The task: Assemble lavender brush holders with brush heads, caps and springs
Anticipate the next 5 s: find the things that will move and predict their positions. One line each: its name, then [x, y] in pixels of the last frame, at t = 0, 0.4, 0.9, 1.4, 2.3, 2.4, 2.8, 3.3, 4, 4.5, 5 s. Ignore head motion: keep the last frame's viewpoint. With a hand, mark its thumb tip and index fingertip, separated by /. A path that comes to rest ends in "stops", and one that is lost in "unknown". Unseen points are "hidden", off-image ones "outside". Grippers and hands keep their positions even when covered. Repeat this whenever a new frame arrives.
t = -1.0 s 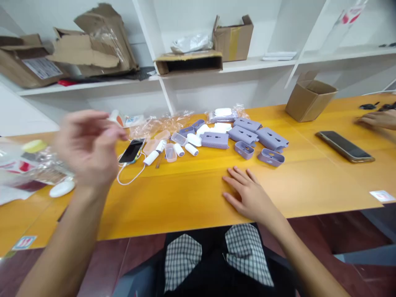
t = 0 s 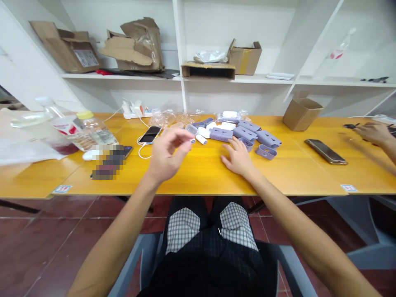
lavender brush holder body: [221, 134] [222, 138] [218, 155] [224, 156] [230, 155] stops
white brush head: [201, 139] [201, 139] [201, 139] [201, 139] [201, 139] [201, 139] [201, 139] [204, 142] [213, 154] stops
right hand: [225, 158]/[225, 148] [220, 144]/[223, 140] [225, 150]/[223, 154] [226, 164]/[224, 151] [233, 167]/[236, 147] [233, 166]/[235, 147] stops

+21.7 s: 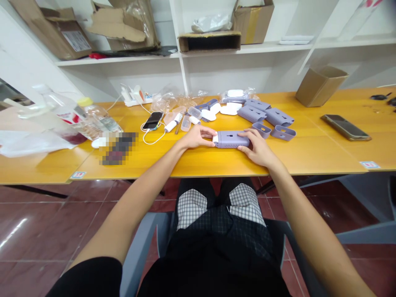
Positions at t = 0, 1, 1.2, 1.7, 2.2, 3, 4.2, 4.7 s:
left hand: [215, 147]/[216, 136] [217, 149]/[220, 138] [219, 150]/[222, 140] [220, 150]/[222, 140] [221, 151]/[222, 140] [222, 150]/[224, 137] [224, 142]/[227, 133] [211, 140]/[222, 135]
right hand: [238, 146]/[237, 135] [227, 153]/[234, 138] stops

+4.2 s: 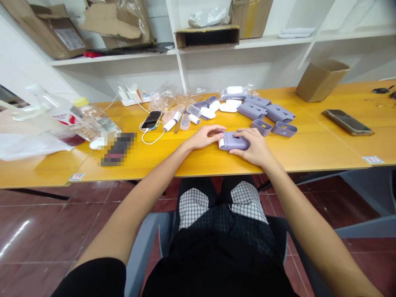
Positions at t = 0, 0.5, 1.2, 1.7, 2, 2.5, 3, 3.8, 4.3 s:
white brush head: [222, 142] [223, 139] [223, 139] [223, 139] [221, 137] [220, 137] [217, 136] stops
clear plastic cap: [185, 122] [185, 122] [185, 122] [185, 122] [186, 121] [191, 128] [210, 134] [213, 137] [216, 139]
left hand: [224, 140]/[227, 131] [211, 138]/[222, 133] [213, 140]/[219, 139] [209, 130]/[211, 127] [189, 125]/[191, 114] [194, 126]/[200, 122] [205, 143]/[214, 126] [215, 149]/[218, 131] [214, 151]/[218, 131]

